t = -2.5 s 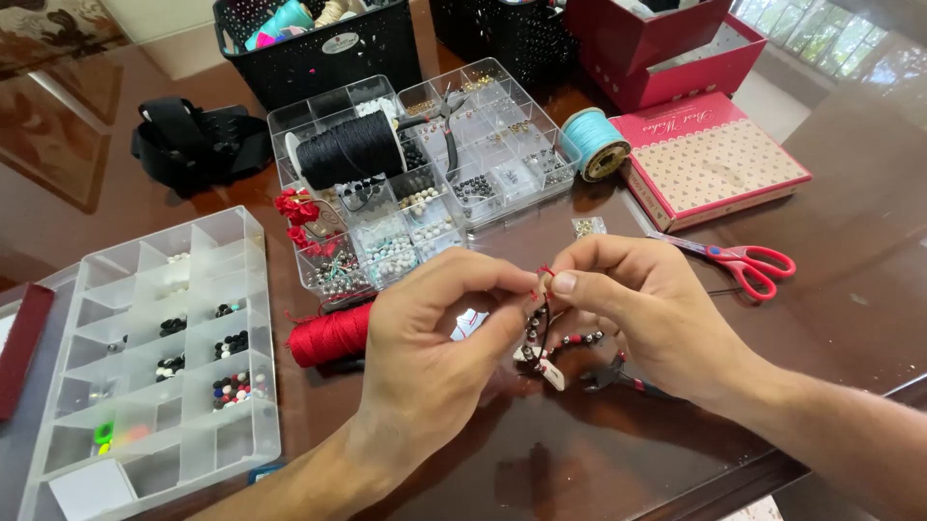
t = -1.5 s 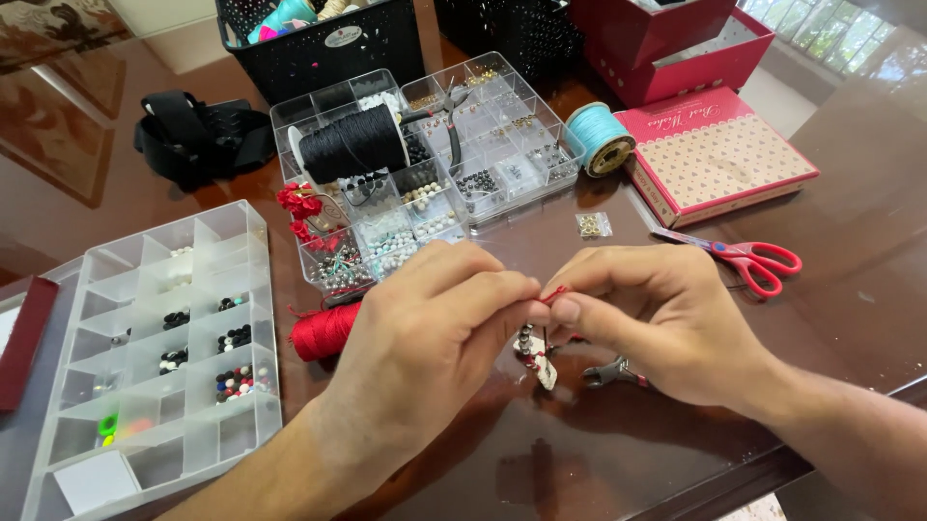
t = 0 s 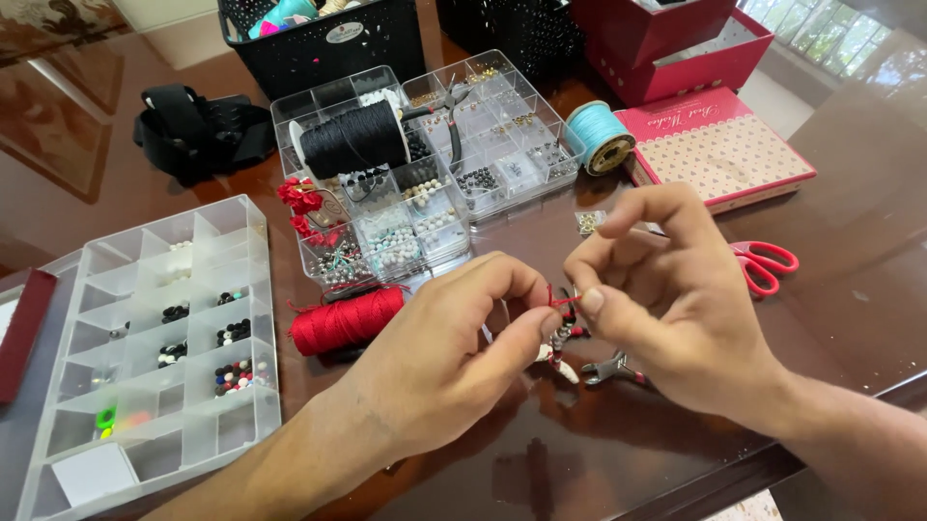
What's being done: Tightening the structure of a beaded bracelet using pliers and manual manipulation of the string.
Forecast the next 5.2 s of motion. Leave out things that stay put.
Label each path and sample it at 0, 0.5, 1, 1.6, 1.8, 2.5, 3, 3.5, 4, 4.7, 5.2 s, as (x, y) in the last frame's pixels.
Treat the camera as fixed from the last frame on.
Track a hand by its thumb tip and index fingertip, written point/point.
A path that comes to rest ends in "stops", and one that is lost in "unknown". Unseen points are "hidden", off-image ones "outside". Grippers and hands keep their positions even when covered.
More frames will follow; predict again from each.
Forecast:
beaded bracelet with charms and red and black cord: (559, 342) (558, 351) (545, 353) (549, 355) (550, 356) (551, 349) (543, 346) (543, 348) (542, 338) stops
left hand: (551, 316)/(538, 325) (561, 321)/(553, 319) (541, 309)/(539, 310) (558, 314)/(556, 302) (554, 309)/(555, 306) (553, 316)/(549, 316) (544, 301)/(542, 321) (535, 300)/(528, 323) (530, 292)/(526, 319) (535, 279)/(544, 299) (526, 272)/(533, 293)
right hand: (585, 293)/(613, 242) (573, 298)/(598, 245) (560, 317)/(575, 232) (568, 313)/(562, 275) (570, 308)/(562, 264) (570, 299)/(563, 281) (560, 296)/(553, 294) (557, 309)/(547, 331) (564, 289)/(543, 288) (563, 281)/(552, 271) (579, 277)/(572, 286)

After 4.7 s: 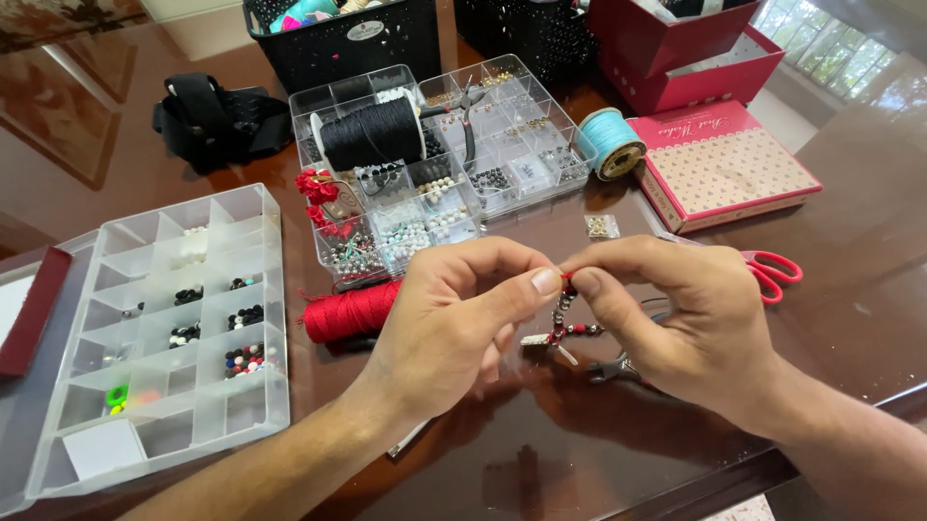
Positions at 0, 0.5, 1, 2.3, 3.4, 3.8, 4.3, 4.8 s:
beaded bracelet with charms and red and black cord: (559, 330) (557, 328) (558, 329) (556, 353) (559, 368) (569, 369) (562, 368) (572, 374)
left hand: (555, 275)/(563, 295) (547, 268)/(552, 289) (555, 269)/(554, 286) (556, 290)/(540, 315) (553, 325)/(594, 308) (570, 351)/(590, 311) (576, 336)/(571, 331) (581, 351)/(578, 337)
right hand: (582, 278)/(570, 269) (596, 276)/(588, 285) (593, 271)/(584, 283) (596, 349)/(580, 359) (588, 321)/(578, 326) (590, 314)/(581, 311) (594, 308)/(572, 304) (593, 333)/(580, 338)

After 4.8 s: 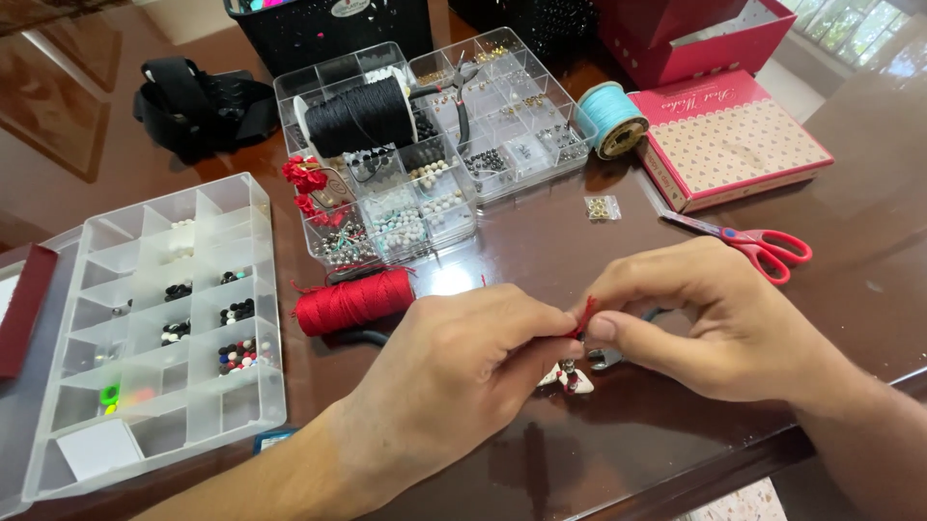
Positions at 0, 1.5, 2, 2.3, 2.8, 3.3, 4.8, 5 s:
beaded bracelet with charms and red and black cord: (569, 369) (542, 363) (538, 362) (530, 356) (532, 331) (480, 281) (546, 352) (548, 351)
black-handled pliers: (608, 356) (608, 356) (608, 356) (608, 356) (629, 331) (647, 336) (591, 304) (591, 299)
left hand: (578, 345)/(575, 331) (533, 317)/(525, 319) (548, 325)/(549, 321) (539, 320)/(535, 327) (519, 273)/(515, 272) (468, 229)/(461, 224) (560, 313)/(556, 303) (557, 308)/(553, 303)
right hand: (591, 326)/(577, 331) (565, 326)/(580, 344) (569, 309)/(571, 327) (651, 422)/(592, 319) (660, 367)/(636, 343) (684, 351)/(687, 341) (637, 302)/(634, 351) (632, 300)/(615, 282)

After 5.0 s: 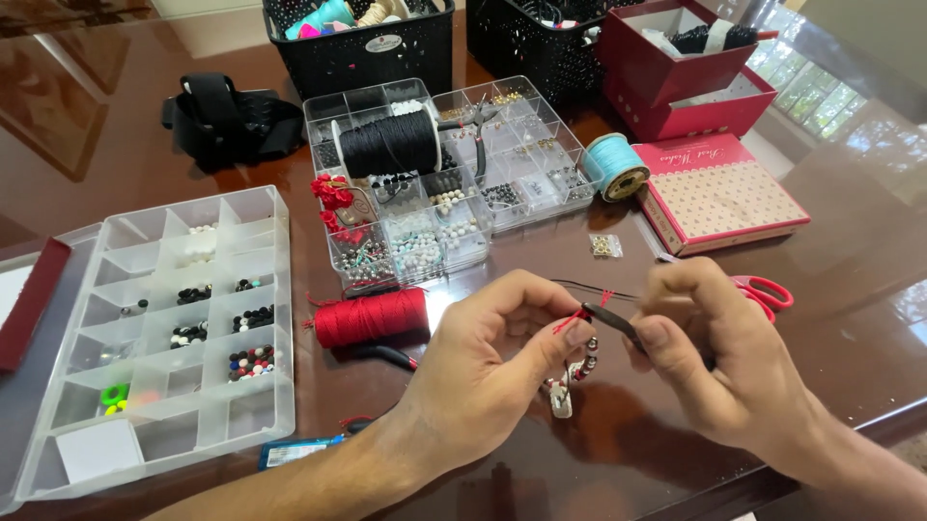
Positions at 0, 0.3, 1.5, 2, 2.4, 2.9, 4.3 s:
beaded bracelet with charms and red and black cord: (572, 373) (574, 371) (556, 380) (564, 391) (572, 402) (570, 400) (573, 394)
black-handled pliers: (621, 326) (615, 309) (598, 343) (587, 361) (584, 388) (589, 381) (615, 376)
left hand: (587, 332)/(581, 328) (599, 352)/(573, 300) (546, 324)/(565, 337) (534, 359)/(545, 366) (527, 383)/(559, 379) (527, 368)/(551, 378) (565, 359)/(573, 370)
right hand: (650, 330)/(631, 314) (639, 321)/(614, 339) (613, 339)/(613, 387) (599, 362)/(618, 396) (603, 383)/(613, 407) (601, 374)/(600, 397) (609, 381)/(613, 390)

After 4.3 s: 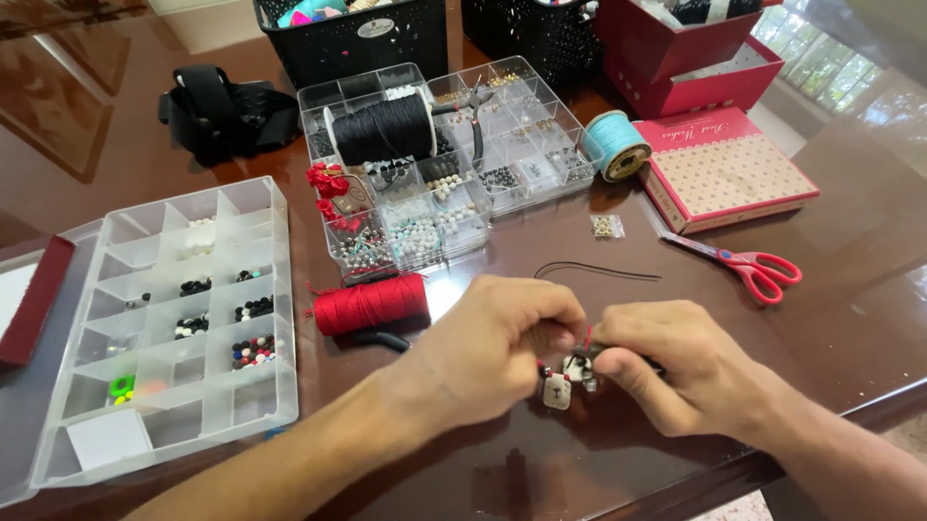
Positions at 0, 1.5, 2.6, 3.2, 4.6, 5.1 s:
beaded bracelet with charms and red and black cord: (571, 375) (592, 360) (615, 358) (620, 376) (611, 380) (575, 366)
black-handled pliers: (603, 352) (620, 308) (627, 332) (638, 348) (627, 350) (626, 302)
left hand: (561, 340)/(570, 351) (593, 321)/(595, 335) (587, 353)/(572, 378) (594, 365)/(585, 382) (586, 365)/(589, 379) (569, 311)/(580, 330)
right hand: (606, 361)/(612, 371) (636, 302)/(663, 353) (650, 330)/(665, 377) (662, 344)/(666, 372) (652, 349)/(688, 380) (643, 301)/(652, 351)

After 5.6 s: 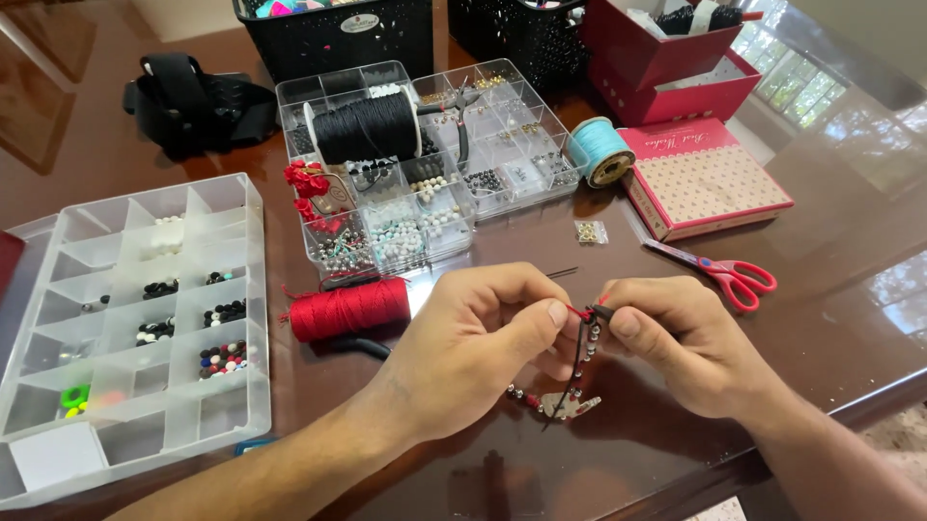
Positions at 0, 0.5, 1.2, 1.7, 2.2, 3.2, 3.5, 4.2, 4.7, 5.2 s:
beaded bracelet with charms and red and black cord: (568, 385) (571, 387) (566, 399) (559, 403) (558, 404) (549, 387) (505, 380) (514, 384) (518, 389) (532, 382)
black-handled pliers: (607, 314) (613, 321) (607, 350) (600, 353) (599, 351) (569, 344) (537, 321) (545, 323) (556, 342) (571, 342)
left hand: (565, 308)/(570, 338) (564, 312)/(578, 337) (521, 350)/(633, 308) (573, 340)/(589, 337) (569, 333)/(588, 338) (560, 269)/(595, 288) (533, 223)/(593, 232) (566, 225)/(599, 229) (529, 324)/(585, 302) (544, 303)/(561, 305)
right hand: (618, 316)/(601, 352) (612, 329)/(599, 343) (616, 356)/(606, 369) (606, 358)/(616, 373) (604, 358)/(588, 366) (583, 350)/(606, 373) (560, 291)/(502, 365) (567, 287)/(585, 329) (579, 320)/(587, 343) (602, 316)/(572, 346)

